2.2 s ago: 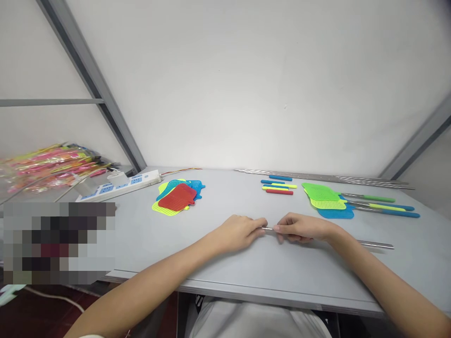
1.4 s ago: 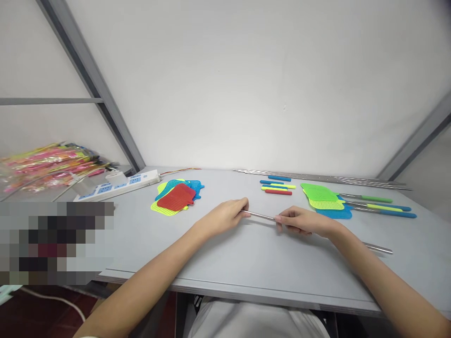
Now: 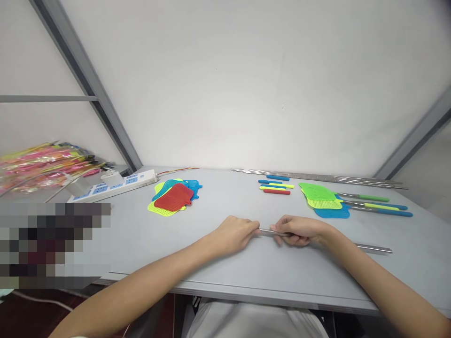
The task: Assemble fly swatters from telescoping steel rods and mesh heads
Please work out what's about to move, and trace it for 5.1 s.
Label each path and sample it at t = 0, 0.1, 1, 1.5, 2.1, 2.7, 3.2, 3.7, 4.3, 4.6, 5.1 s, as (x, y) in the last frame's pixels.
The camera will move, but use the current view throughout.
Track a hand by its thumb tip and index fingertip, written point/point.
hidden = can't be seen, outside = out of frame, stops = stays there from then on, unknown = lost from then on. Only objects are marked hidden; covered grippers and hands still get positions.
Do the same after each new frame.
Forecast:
left hand: (259, 231)/(253, 235) (259, 230)/(253, 234) (254, 222)/(245, 230) (257, 234)/(247, 235) (261, 237)/(250, 239) (258, 225)/(250, 230) (254, 228)/(246, 232) (257, 236)/(250, 239) (263, 237)/(253, 241) (260, 224)/(252, 233) (255, 226)/(247, 233)
right hand: (272, 227)/(281, 245) (272, 226)/(280, 244) (275, 226)/(287, 239) (275, 231)/(287, 243) (274, 234)/(287, 247) (277, 227)/(284, 242) (277, 229)/(289, 242) (278, 235)/(295, 245) (276, 235)/(292, 246) (276, 227)/(288, 241) (275, 229)/(287, 242)

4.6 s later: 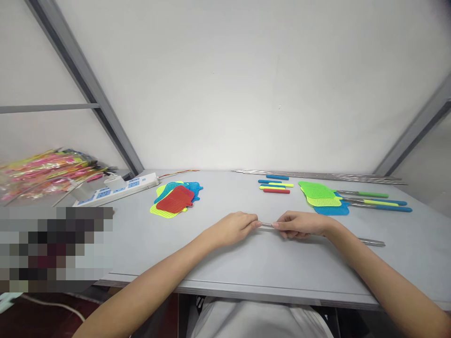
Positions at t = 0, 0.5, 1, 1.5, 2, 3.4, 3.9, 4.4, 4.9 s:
left hand: (260, 223)/(253, 232) (256, 225)/(248, 232) (255, 230)/(251, 235) (256, 231)/(252, 236) (254, 218)/(245, 228) (262, 232)/(254, 240) (261, 224)/(252, 235) (261, 230)/(253, 239) (265, 231)/(255, 241)
right hand: (275, 225)/(288, 240) (275, 228)/(287, 240) (273, 229)/(286, 242) (273, 230)/(286, 242) (271, 225)/(282, 238) (266, 232)/(280, 243) (273, 223)/(276, 242) (277, 234)/(283, 246) (275, 235)/(279, 247)

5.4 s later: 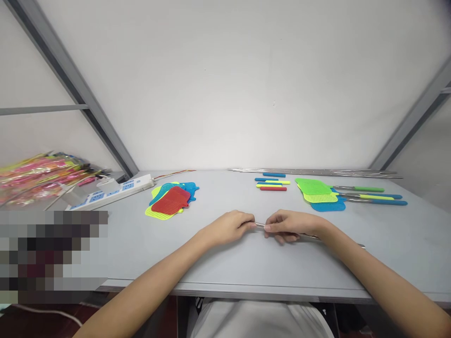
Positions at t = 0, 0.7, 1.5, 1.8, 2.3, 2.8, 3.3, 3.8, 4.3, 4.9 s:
telescoping steel rod: (297, 233) (263, 207) (260, 205) (260, 209) (254, 214) (252, 217) (249, 219) (252, 220) (253, 219) (253, 216)
left hand: (255, 224)/(249, 233) (229, 198)/(232, 202) (229, 200)/(231, 200) (242, 209)/(241, 210) (256, 223)/(241, 216) (255, 219)/(239, 223) (256, 220)/(246, 218) (255, 220)/(249, 219) (258, 220)/(248, 221) (255, 218)/(233, 222)
right hand: (268, 229)/(271, 240) (279, 209)/(281, 221) (282, 202)/(282, 213) (278, 203)/(278, 216) (271, 209)/(270, 222) (267, 214)/(266, 228) (267, 215)/(269, 230) (267, 215)/(269, 230) (268, 216)/(268, 230) (267, 213)/(266, 227)

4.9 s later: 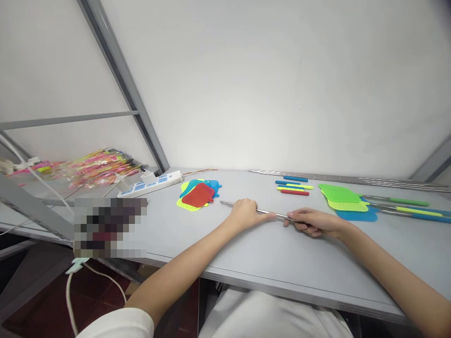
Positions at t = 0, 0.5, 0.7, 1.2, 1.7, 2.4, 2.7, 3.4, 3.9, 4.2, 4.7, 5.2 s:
left hand: (277, 217)/(254, 219) (277, 213)/(256, 221) (275, 214)/(256, 223) (273, 215)/(257, 223) (274, 215)/(260, 223) (276, 214)/(258, 224) (278, 215)/(258, 222) (276, 215)/(255, 219) (276, 215)/(259, 217) (276, 215)/(260, 216) (274, 215)/(264, 215) (275, 216)/(267, 215)

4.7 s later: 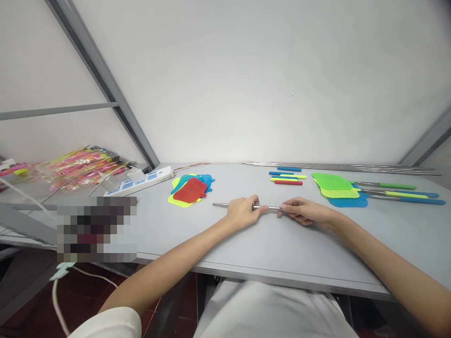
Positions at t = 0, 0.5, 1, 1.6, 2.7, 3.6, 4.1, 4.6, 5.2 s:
left hand: (267, 207)/(258, 207) (268, 208)/(260, 207) (269, 206)/(251, 206) (271, 205)/(251, 214) (262, 207)/(258, 203) (264, 205)/(250, 206) (267, 208)/(247, 213) stops
right hand: (282, 207)/(280, 218) (284, 206)/(281, 217) (283, 204)/(281, 214) (287, 206)/(290, 219) (286, 206)/(288, 217) (285, 203)/(284, 211) (286, 207)/(285, 216) stops

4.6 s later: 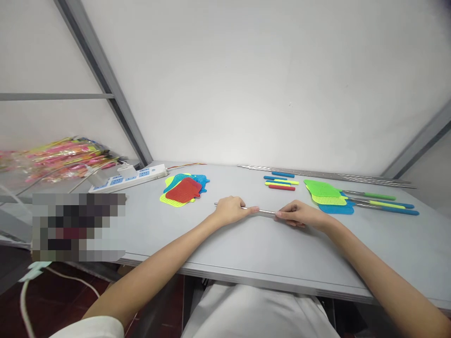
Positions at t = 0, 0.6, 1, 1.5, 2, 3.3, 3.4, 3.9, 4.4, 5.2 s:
telescoping steel rod: (264, 211) (265, 211) (266, 211) (267, 208) (268, 209) (278, 217) (276, 214) (264, 216) (264, 217) (273, 211)
left hand: (259, 208)/(240, 218) (258, 207)/(243, 218) (257, 208)/(248, 217) (258, 207)/(248, 215) (259, 208)/(247, 215) (283, 229)/(281, 234) (280, 222)/(275, 230) (285, 231)/(264, 231) (286, 235)/(263, 233) (276, 218)/(267, 226)
right hand: (278, 214)/(278, 224) (279, 213)/(279, 222) (281, 212)/(279, 221) (281, 210)/(279, 218) (282, 205)/(287, 215) (292, 169)/(296, 178) (283, 165)/(292, 175) (260, 166)/(271, 175) (265, 166)/(273, 180) (285, 163)/(289, 178)

